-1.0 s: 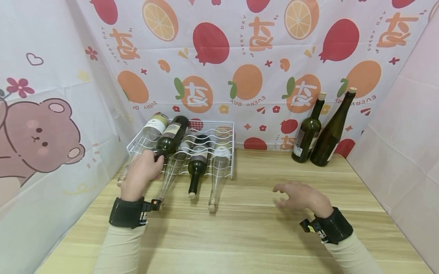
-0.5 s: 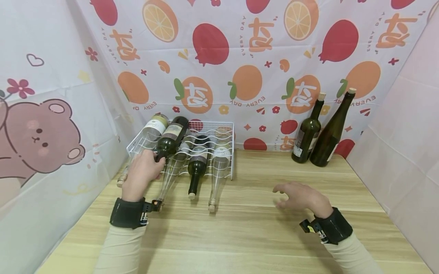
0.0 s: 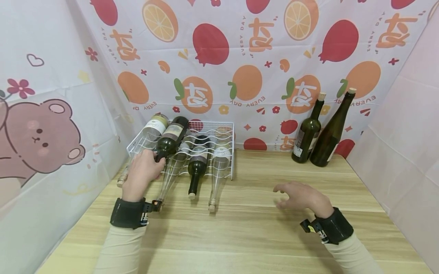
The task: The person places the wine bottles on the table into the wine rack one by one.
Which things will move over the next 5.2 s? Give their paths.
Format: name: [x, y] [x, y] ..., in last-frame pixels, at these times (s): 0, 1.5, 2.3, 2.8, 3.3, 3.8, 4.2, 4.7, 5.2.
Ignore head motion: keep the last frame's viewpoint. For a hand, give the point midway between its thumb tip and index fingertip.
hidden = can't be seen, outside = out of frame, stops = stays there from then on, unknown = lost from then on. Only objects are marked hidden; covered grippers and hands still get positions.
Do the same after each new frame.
olive green wine bottle with label: [308, 134] [308, 134] [308, 134] [308, 134] [308, 134] [306, 133] [305, 132] [296, 128] [282, 141]
left hand: [148, 163] [148, 155] [150, 154] [171, 158] [195, 171] [199, 174] stops
right hand: [264, 201] [264, 202] [267, 192] [291, 162] [294, 154] [291, 149] [290, 148] [285, 148] [278, 157]

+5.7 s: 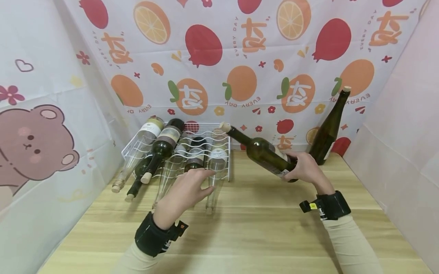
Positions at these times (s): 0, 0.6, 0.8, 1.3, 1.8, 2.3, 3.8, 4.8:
olive green wine bottle with label: [263, 154] [249, 174] [246, 180] [240, 187] [239, 190] [239, 187] [206, 146] [193, 141]
left hand: [204, 182] [215, 177] [216, 178] [217, 188] [218, 189] [217, 187] [182, 154] [173, 148]
right hand: [271, 166] [262, 179] [259, 183] [256, 188] [254, 190] [251, 188] [259, 172] [259, 173]

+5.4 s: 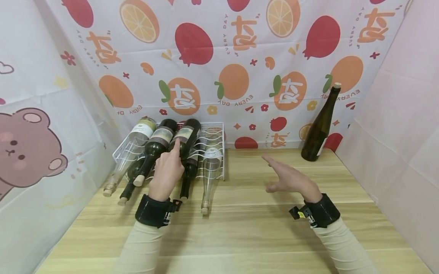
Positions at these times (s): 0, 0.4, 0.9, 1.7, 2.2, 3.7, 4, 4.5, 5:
left hand: [166, 149] [169, 150] [168, 150] [167, 165] [167, 164] [174, 158] [195, 168] [208, 183] [208, 185]
right hand: [252, 174] [252, 175] [252, 176] [251, 177] [251, 177] [264, 170] [285, 161] [305, 153] [305, 148]

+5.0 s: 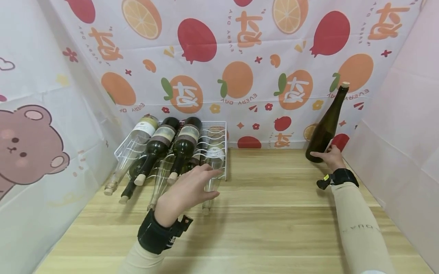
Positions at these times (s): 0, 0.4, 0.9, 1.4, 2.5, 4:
tall tapered brown-green wine bottle: [326, 128] [327, 127] [325, 131] [311, 132] [258, 167] [251, 187]
left hand: [209, 186] [207, 183] [206, 184] [206, 185] [203, 170] [230, 190]
right hand: [311, 149] [309, 146] [309, 149] [297, 149] [270, 169] [262, 181]

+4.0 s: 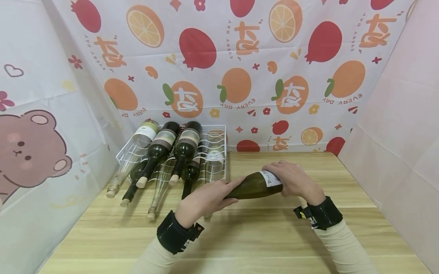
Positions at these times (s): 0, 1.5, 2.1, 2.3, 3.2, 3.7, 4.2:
tall tapered brown-green wine bottle: [250, 186] [228, 144] [214, 142] [212, 142] [211, 145] [212, 146] hidden
left hand: [230, 191] [210, 161] [201, 157] [199, 157] [202, 161] [205, 159] unknown
right hand: [261, 183] [270, 158] [270, 161] [269, 162] [268, 163] [268, 165] unknown

